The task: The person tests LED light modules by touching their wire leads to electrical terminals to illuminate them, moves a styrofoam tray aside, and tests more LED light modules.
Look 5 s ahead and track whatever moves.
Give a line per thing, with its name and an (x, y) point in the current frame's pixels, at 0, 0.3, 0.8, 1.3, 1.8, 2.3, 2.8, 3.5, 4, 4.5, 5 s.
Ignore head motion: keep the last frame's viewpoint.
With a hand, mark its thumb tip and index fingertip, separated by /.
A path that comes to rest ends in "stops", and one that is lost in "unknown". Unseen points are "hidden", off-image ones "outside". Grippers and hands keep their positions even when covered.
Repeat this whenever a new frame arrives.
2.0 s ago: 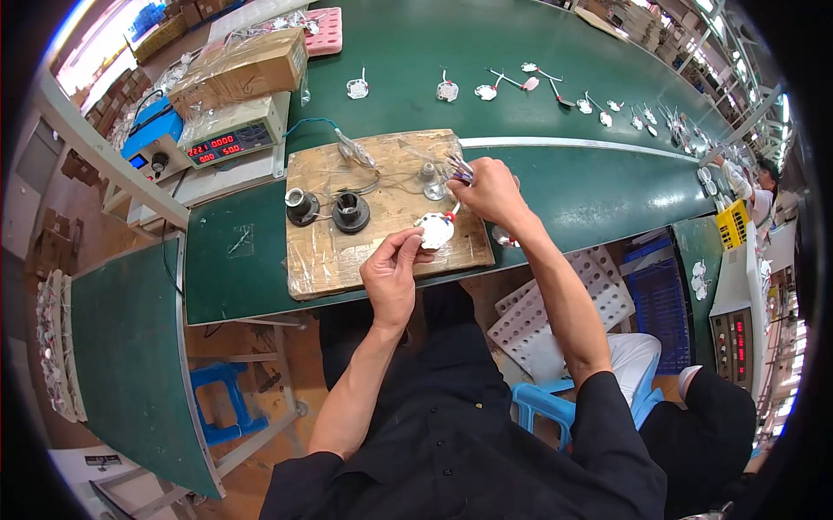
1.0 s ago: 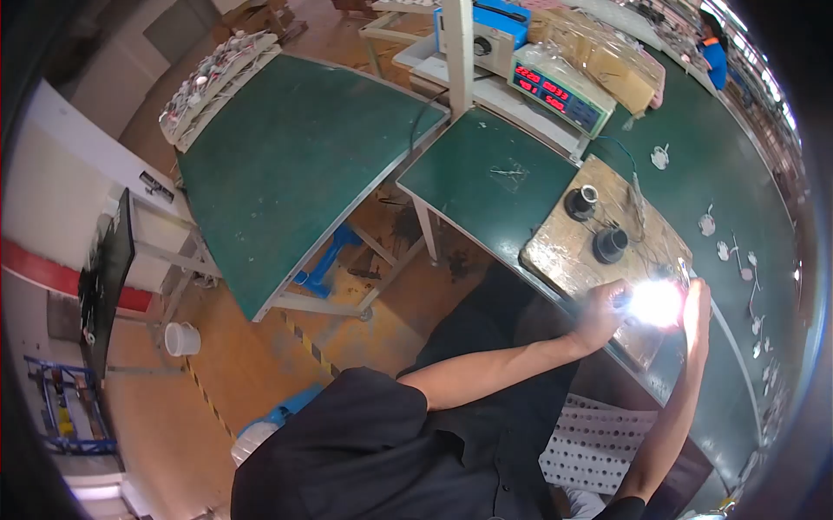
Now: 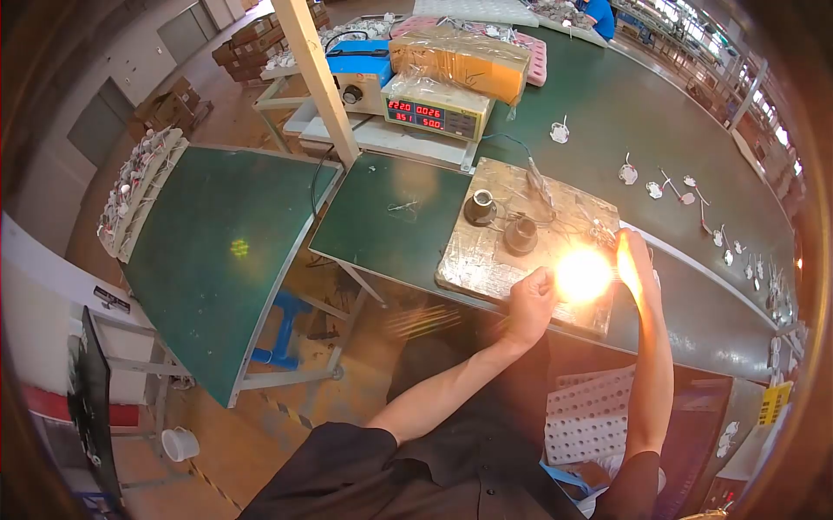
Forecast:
white LED module with wire lead: (582, 274) (581, 273) (576, 133) (591, 147) stops
white LED module with wire lead: hidden hidden hidden hidden (620, 297) (589, 299) (574, 317) (582, 343) (580, 305) (579, 293) (578, 285)
bunch of wired LED modules: hidden hidden (647, 295) (647, 294) (649, 294) (639, 296) (625, 290) (613, 301) (621, 286) (630, 276) (647, 296)
left hand: (562, 285)/(561, 289) (563, 283)/(563, 283) (610, 154)/(604, 144) (635, 317)/(644, 303) (637, 308)/(633, 298) (609, 304)/(604, 296) (593, 312)/(590, 303) (606, 251)/(601, 253) (575, 315)/(573, 282) (571, 303)/(574, 292) (575, 295)/(576, 282)
right hand: (614, 253)/(622, 257) (610, 255)/(621, 256) (671, 240)/(655, 249) (683, 257)/(665, 257) (685, 253)/(669, 248) (647, 257)/(635, 272) (629, 257)/(629, 258) (611, 270)/(608, 278) (632, 245)/(627, 251) (621, 244)/(623, 253) (609, 259)/(615, 263)

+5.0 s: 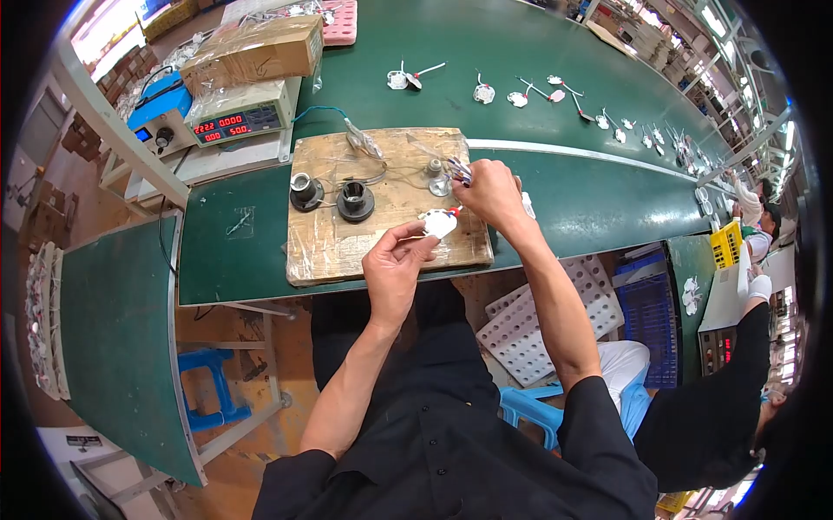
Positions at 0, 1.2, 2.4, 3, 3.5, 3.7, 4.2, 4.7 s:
white LED module with wire lead: (439, 224) (362, 193) (430, 217) (358, 76) (375, 79) stops
white LED module with wire lead: hidden hidden hidden hidden hidden (511, 225) (458, 237) (473, 266)
bunch of wired LED modules: (522, 204) (503, 194) (520, 198) (523, 209) (529, 207) (526, 209) (518, 206) (481, 220)
left hand: (430, 239)/(426, 225) (407, 229)/(406, 227) (418, 236)/(416, 226) (396, 82)/(389, 77) (525, 227)/(519, 217) (513, 221)/(504, 216) (452, 230)/(450, 227) (454, 246)/(451, 244)
right hand: (461, 184)/(471, 185) (452, 183)/(455, 183) (463, 179)/(466, 182) (539, 150)/(519, 157) (551, 158)/(531, 163) (549, 158)/(529, 164) (512, 159)/(506, 178) (465, 186)/(465, 189)

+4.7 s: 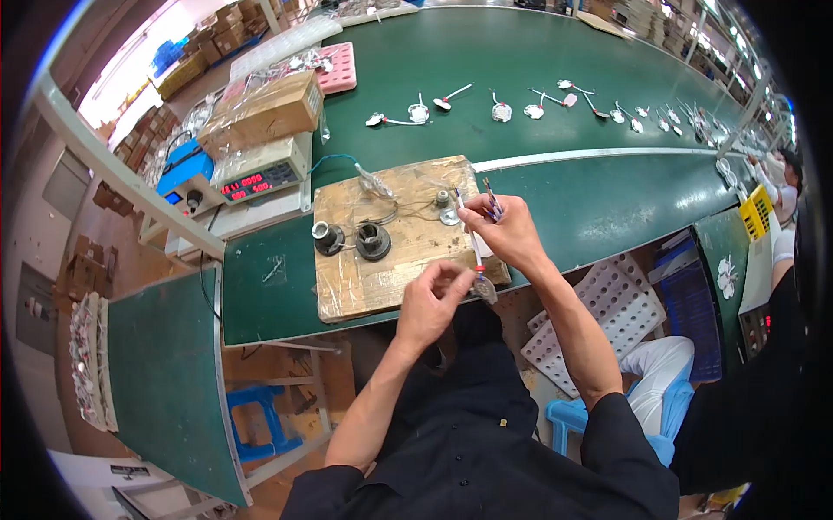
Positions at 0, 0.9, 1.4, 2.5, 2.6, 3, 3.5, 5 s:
white LED module with wire lead: (483, 289) (508, 288) (485, 273) (472, 248) (470, 246) (486, 236) (484, 237) (461, 236)
bunch of wired LED modules: (485, 243) (481, 290) (495, 259) (530, 215) (529, 213) (533, 211) (524, 212) (537, 216)
left hand: (462, 272)/(461, 270) (430, 247)/(435, 256) (469, 298)/(454, 264) (444, 270)/(438, 258) (442, 273)/(436, 261) (444, 269)/(441, 257) (435, 272)/(433, 261) (449, 255)/(444, 248)
right hand: (464, 213)/(467, 216) (450, 241)/(453, 248) (473, 200)/(471, 206) (463, 204)/(473, 209) (468, 193)/(470, 204) (466, 211)/(475, 207) (461, 213)/(463, 214) (464, 196)/(486, 202)

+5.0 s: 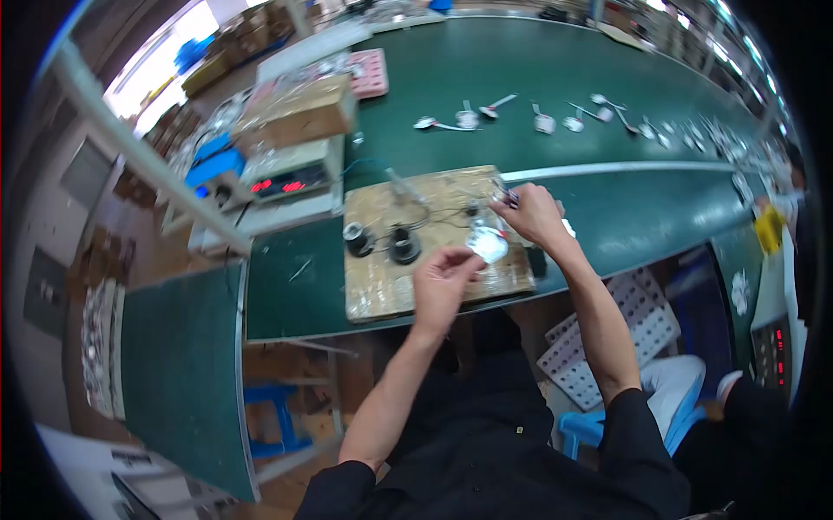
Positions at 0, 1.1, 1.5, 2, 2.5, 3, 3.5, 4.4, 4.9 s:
white LED module with wire lead: (487, 244) (450, 126) stops
white LED module with wire lead: hidden (536, 255) (520, 245) (522, 270) (510, 307) (513, 320) (502, 302) (500, 279) (485, 261)
bunch of wired LED modules: (562, 226) (566, 249) (571, 240) (536, 250) (516, 272) (514, 280) (521, 268) (557, 246) (555, 224)
left hand: (480, 260)/(475, 253) (560, 254)/(553, 246) (520, 254)/(501, 250) (510, 289)/(511, 280) (483, 274)/(481, 266) (472, 227)/(473, 229) (468, 247)/(481, 248) (478, 288)/(481, 280) (465, 274)/(463, 263)
right hand: (494, 205)/(514, 211) (580, 185)/(567, 191) (563, 179)/(549, 182) (515, 201)/(510, 202) (493, 235)/(496, 235) (491, 248)/(496, 252) (501, 227)/(504, 235) (499, 219)/(505, 220) (494, 219)/(504, 221)

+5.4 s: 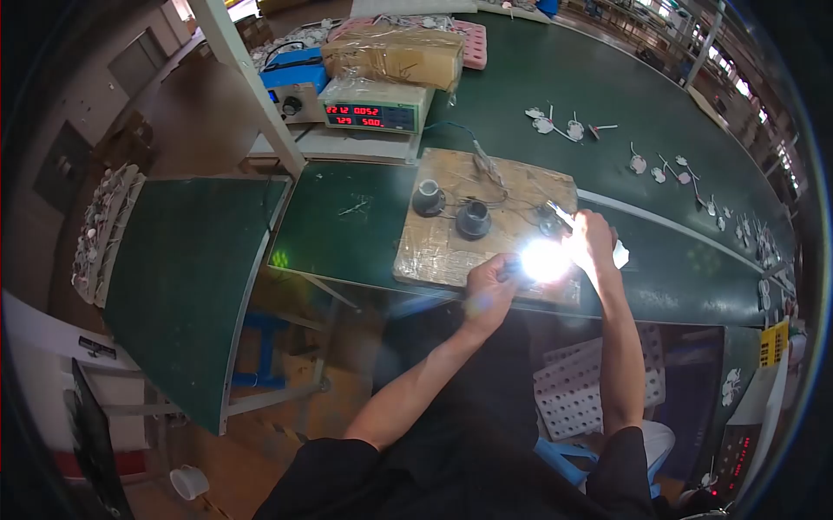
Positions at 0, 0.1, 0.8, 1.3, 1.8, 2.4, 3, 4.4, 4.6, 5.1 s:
white LED module with wire lead: (544, 261) (545, 261) (547, 259) (546, 260) (504, 118) (513, 141) stops
white LED module with wire lead: hidden hidden hidden hidden hidden (595, 263) (557, 274) (552, 324) (541, 308) (547, 273)
bunch of wired LED modules: (618, 253) (620, 254) (618, 253) (620, 254) (619, 281) (616, 290) (616, 302) (584, 312) (580, 306) (586, 285)
left hand: (528, 273)/(527, 262) (529, 272)/(529, 263) (529, 271)/(528, 268) (531, 269)/(530, 267) (542, 136)/(532, 128) (604, 267)/(610, 264) (569, 283)/(576, 280) (551, 239)/(554, 244) (544, 236)/(551, 241) (538, 287)/(538, 260)
right hand: (570, 235)/(575, 229) (571, 232)/(574, 229) (566, 235)/(571, 231) (567, 229)/(572, 234) (637, 219)/(618, 224) (647, 233)/(625, 239) (619, 231)/(605, 239) (563, 250)/(560, 256) (565, 235)/(560, 241) (584, 211)/(579, 215)

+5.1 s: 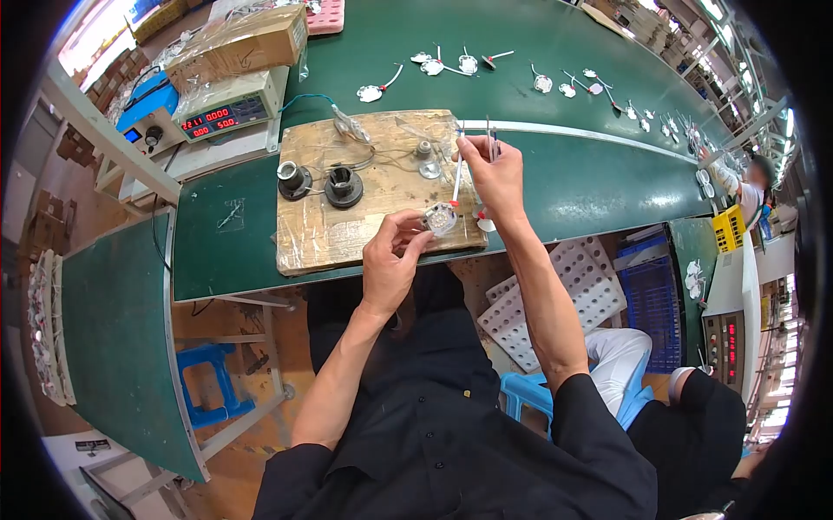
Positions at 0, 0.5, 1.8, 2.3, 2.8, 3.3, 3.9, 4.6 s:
white LED module with wire lead: (440, 218) (456, 222) (458, 203) (458, 204) (457, 206) (414, 176) (405, 71) (405, 71)
white LED module with wire lead: hidden hidden hidden hidden hidden hidden (510, 216) (449, 241)
bunch of wired LED modules: (487, 220) (509, 197) hidden hidden hidden (505, 215) (524, 208) (510, 198)
left hand: (429, 238)/(420, 208) (435, 231)/(437, 223) (423, 226)/(422, 213) (420, 225)/(423, 214) (406, 214)/(410, 207) (412, 183)/(409, 177) (522, 220)/(516, 209) (469, 235)/(456, 232)
right hand: (461, 141)/(459, 147) (442, 167)/(453, 169) (439, 161)/(460, 170) (433, 162)/(456, 171) (433, 159)/(457, 172) (469, 140)/(469, 161) (548, 139)/(521, 145) (545, 128)/(518, 131)

